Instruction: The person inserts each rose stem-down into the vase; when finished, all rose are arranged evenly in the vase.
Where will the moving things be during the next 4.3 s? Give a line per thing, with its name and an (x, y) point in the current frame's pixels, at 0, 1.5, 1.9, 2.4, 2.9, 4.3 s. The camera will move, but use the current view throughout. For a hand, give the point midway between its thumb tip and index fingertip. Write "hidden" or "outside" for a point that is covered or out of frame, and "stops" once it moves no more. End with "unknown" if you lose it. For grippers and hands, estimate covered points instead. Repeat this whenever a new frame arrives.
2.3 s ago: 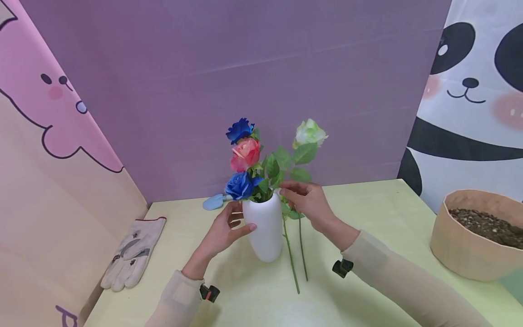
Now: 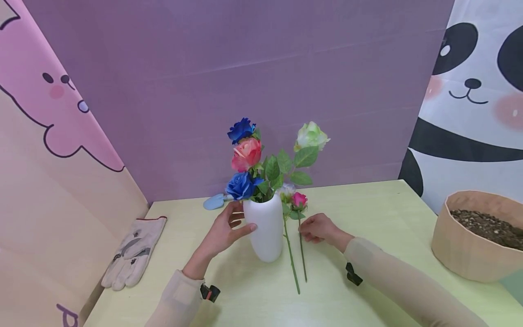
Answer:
hot pink rose: (299, 202) (313, 184) (322, 172) (340, 162) (361, 159) (393, 148)
right hand: (308, 227) (315, 212) (320, 203) (327, 194) (335, 188) (346, 170)

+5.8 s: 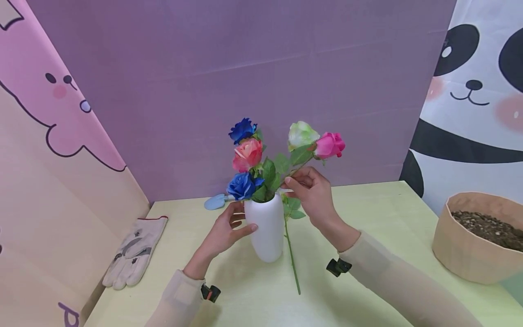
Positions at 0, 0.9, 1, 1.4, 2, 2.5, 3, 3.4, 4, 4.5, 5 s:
hot pink rose: (328, 146) (310, 142) (306, 144) (306, 143) (295, 148) (297, 154) (295, 160) stops
right hand: (298, 178) (292, 178) (291, 179) (292, 177) (287, 184) (288, 189) (291, 191) (297, 193) (300, 210) (298, 221) (298, 227)

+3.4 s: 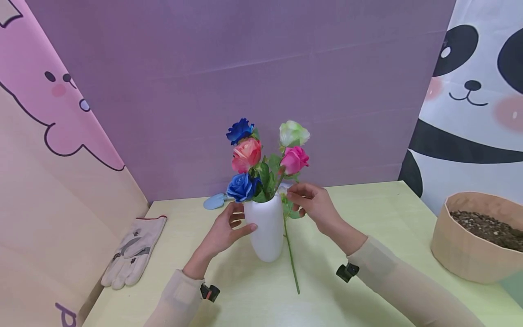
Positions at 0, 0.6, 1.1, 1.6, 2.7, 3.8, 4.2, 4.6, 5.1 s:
pale blue-white rose: (287, 196) (287, 196) (287, 196) (287, 196) (286, 187) (299, 180) (306, 174) (313, 165) (327, 157)
right hand: (296, 193) (299, 210) (297, 220) (297, 227) (296, 233) (301, 219) (305, 212) (309, 206) (317, 197)

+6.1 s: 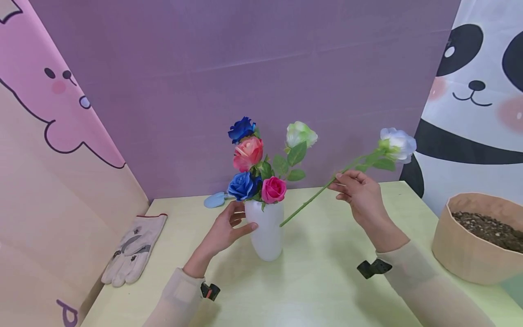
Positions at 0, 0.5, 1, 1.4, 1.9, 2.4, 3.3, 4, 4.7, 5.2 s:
pale blue-white rose: (395, 146) (423, 149) (424, 149) (430, 144) (431, 138) (433, 133) (443, 127) (384, 132) (359, 123) (348, 122)
right hand: (345, 174) (360, 164) (355, 163) (355, 162) (346, 159) (347, 157) (351, 153) (313, 169) (304, 168) (300, 169)

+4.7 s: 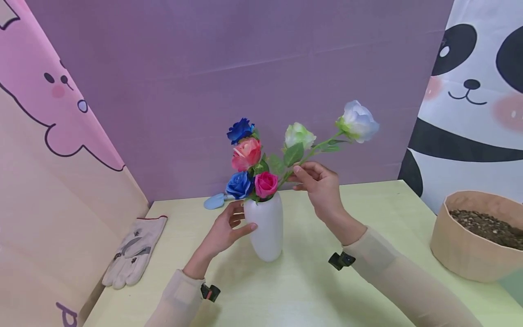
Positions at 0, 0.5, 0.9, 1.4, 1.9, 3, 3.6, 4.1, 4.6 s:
pale blue-white rose: (357, 123) (345, 122) (331, 122) (316, 124) (317, 128) (313, 131) (303, 136) (299, 139) (305, 146)
right hand: (303, 168) (299, 169) (295, 171) (289, 176) (289, 174) (290, 174) (287, 180) (286, 184) (286, 188)

